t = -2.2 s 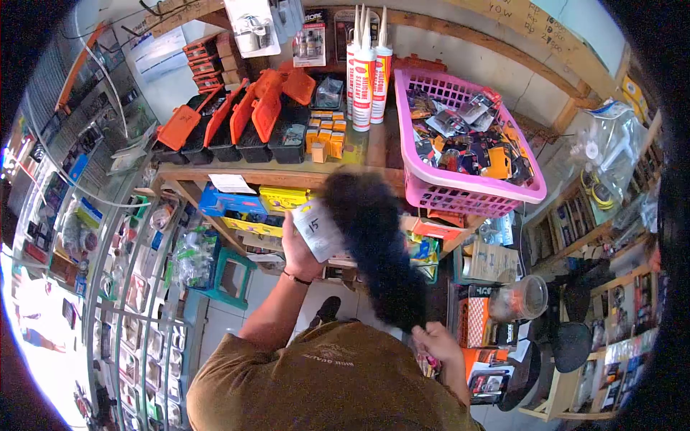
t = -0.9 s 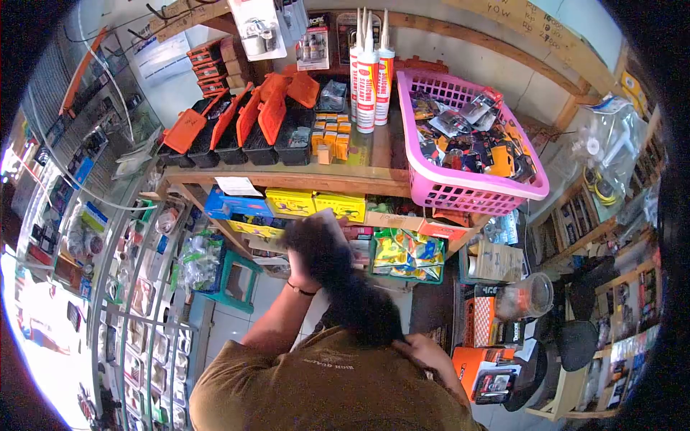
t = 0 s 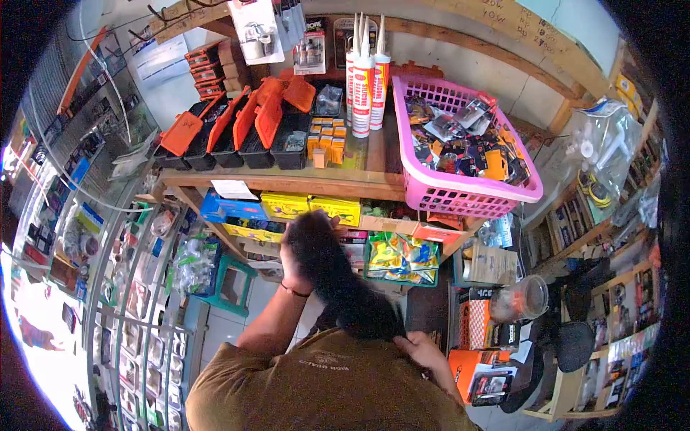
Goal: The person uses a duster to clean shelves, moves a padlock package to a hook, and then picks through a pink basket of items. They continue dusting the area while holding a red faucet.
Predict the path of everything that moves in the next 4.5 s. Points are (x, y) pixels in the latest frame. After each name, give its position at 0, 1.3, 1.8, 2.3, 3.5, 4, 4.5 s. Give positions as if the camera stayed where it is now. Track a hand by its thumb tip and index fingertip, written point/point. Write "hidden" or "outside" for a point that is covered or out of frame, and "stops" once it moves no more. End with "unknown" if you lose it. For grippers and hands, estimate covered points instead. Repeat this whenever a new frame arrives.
black feather duster with pink handle: (343, 284) (355, 273) (366, 264) (369, 262) (344, 262) (354, 254) (367, 243)
HONA padlock package: hidden (306, 239) (316, 244) (319, 244) (346, 209) (336, 210) (326, 211)
left hand: (297, 225)/(322, 211) (290, 218)/(323, 206) (292, 222)/(327, 209) (291, 222)/(328, 207) (312, 192)/(347, 188) (310, 190)/(349, 183) (305, 189)/(349, 179)
right hand: (394, 339)/(402, 347) (394, 336)/(398, 342) (394, 332)/(401, 338) (395, 336)/(399, 339) (388, 328)/(390, 335) (390, 323)/(395, 335) (391, 320)/(393, 329)

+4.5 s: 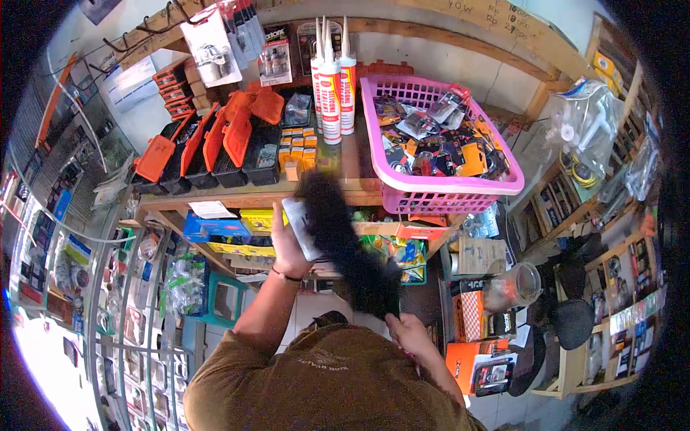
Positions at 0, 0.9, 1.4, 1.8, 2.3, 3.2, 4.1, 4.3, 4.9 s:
black feather duster with pink handle: (348, 252) (338, 279) (334, 284) (373, 251) (369, 253) (339, 269) (314, 276) (337, 224) (283, 132)
HONA padlock package: (301, 228) (337, 219) (333, 223) (323, 228) (316, 229) (324, 209) (313, 221) (281, 227) (233, 287)
left hand: (277, 209)/(321, 193) (300, 201)/(340, 192) (294, 206)/(336, 196) (295, 203)/(335, 193) (289, 203)/(329, 195) (285, 202)/(324, 193) (273, 204)/(310, 193) (245, 204)/(282, 193) (200, 271)/(227, 262)
right hand: (380, 326)/(384, 334) (394, 331)/(403, 346) (393, 333)/(403, 349) (391, 331)/(400, 349) (391, 331)/(397, 346) (391, 333)/(403, 346) (371, 330)/(386, 345) (371, 295)/(380, 317) (294, 157)/(294, 169)

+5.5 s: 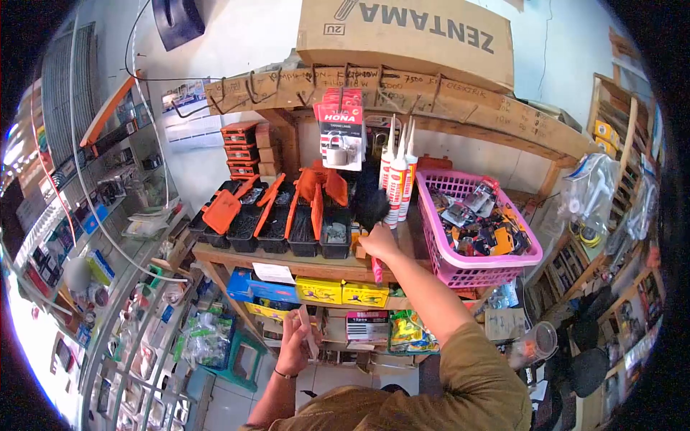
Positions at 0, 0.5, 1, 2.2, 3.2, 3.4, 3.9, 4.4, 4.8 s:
HONA padlock package: (308, 331) (303, 282) (341, 135) (342, 140) stops
left hand: (303, 324)/(303, 312) (323, 289)/(297, 264) (364, 142)/(320, 112) (317, 122)/(315, 110) (298, 119)/(324, 114) (294, 116)/(327, 117) (296, 123)/(337, 127) (324, 216)/(338, 217) (472, 218)/(470, 221)
right hand: (359, 236)/(373, 231) (372, 234)/(382, 221) (378, 160)/(371, 155) (357, 124)/(365, 106) (367, 140)/(376, 130) (377, 125)/(371, 123) (386, 134)/(362, 132) (426, 211)/(424, 207) (485, 231)/(487, 231)

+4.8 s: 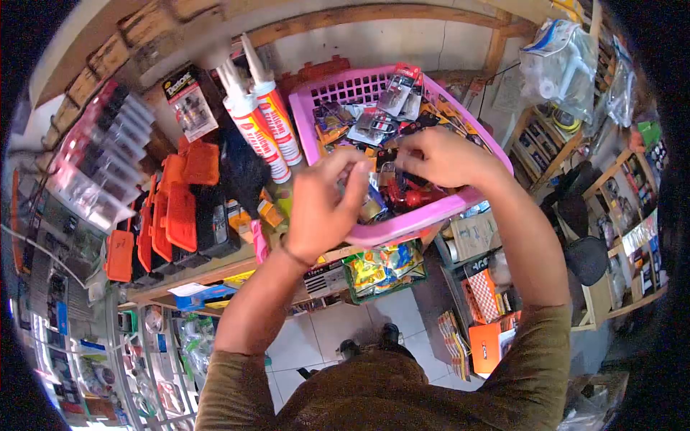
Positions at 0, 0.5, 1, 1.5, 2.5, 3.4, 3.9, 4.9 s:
black feather duster with pink handle: (244, 178) (244, 178) (244, 178) (244, 178) (273, 321) (325, 358) (346, 402) (321, 384)
red faucet with black handle: (410, 195) (399, 192) (449, 171) (270, 372) hidden (287, 398) (279, 398) (266, 398)
left hand: (360, 167)/(361, 168) (382, 174)/(369, 172) (336, 261)/(315, 237) (245, 363)/(261, 347) (203, 337)/(218, 315) (258, 390)/(277, 381) outside/(314, 424) (246, 395)/(266, 381)
right hand: (403, 165)/(409, 159) (413, 215)/(417, 193) (417, 176)/(418, 164) (306, 322)/(316, 327) (362, 389)/(351, 371) (370, 401)/(376, 407) (394, 430)/outside (352, 422)/(362, 426)

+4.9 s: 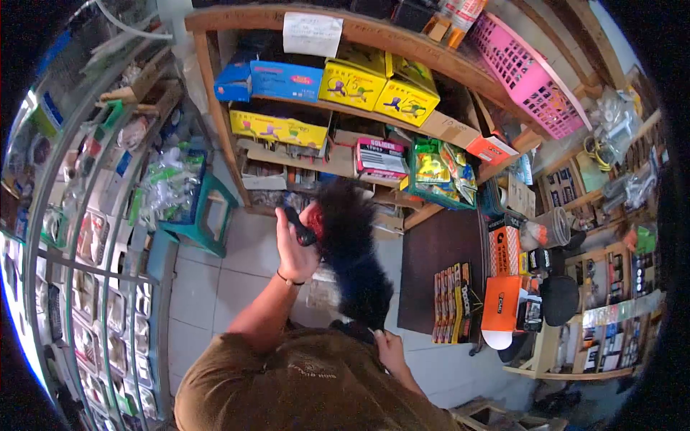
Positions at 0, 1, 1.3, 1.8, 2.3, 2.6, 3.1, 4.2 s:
black feather duster with pink handle: (356, 259) (367, 258) (361, 215) (356, 206) (412, 196) (384, 204) (408, 199) (379, 218)
red faucet with black handle: (308, 225) (399, 188) (371, 148) (370, 145) (384, 154) (381, 157) (376, 161) hidden
left hand: (276, 207)/(324, 197) (364, 164)/(406, 151) (360, 136)/(376, 131) (358, 129)/(374, 127) (350, 135)/(387, 129) (349, 130)/(383, 128) (336, 141)/(380, 131) (321, 147)/(372, 139)
right hand: (373, 334)/(378, 345) (423, 297)/(431, 300) (408, 275)/(413, 283) (408, 263)/(415, 273) (414, 271)/(416, 282) (406, 272)/(411, 281) (421, 276)/(426, 285) (408, 286)/(414, 295)

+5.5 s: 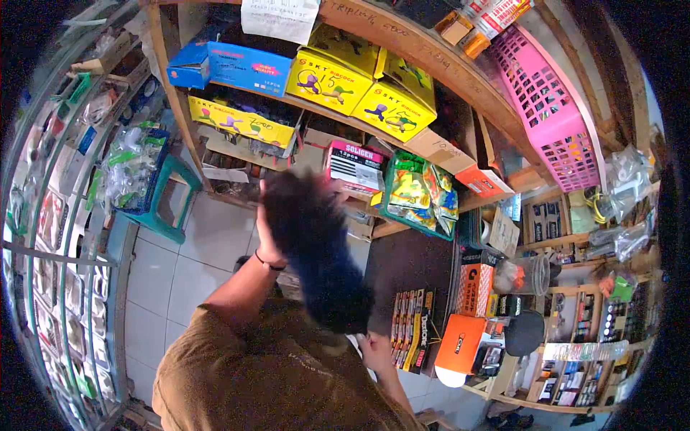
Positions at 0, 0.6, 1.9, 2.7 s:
black feather duster with pink handle: (319, 259) (301, 265) (300, 275) (297, 278)
red faucet with black handle: hidden (306, 181) (296, 202) (296, 206)
left hand: (263, 181)/(318, 169) (251, 174)/(314, 168) (247, 183)/(313, 177) (244, 185)/(311, 178)

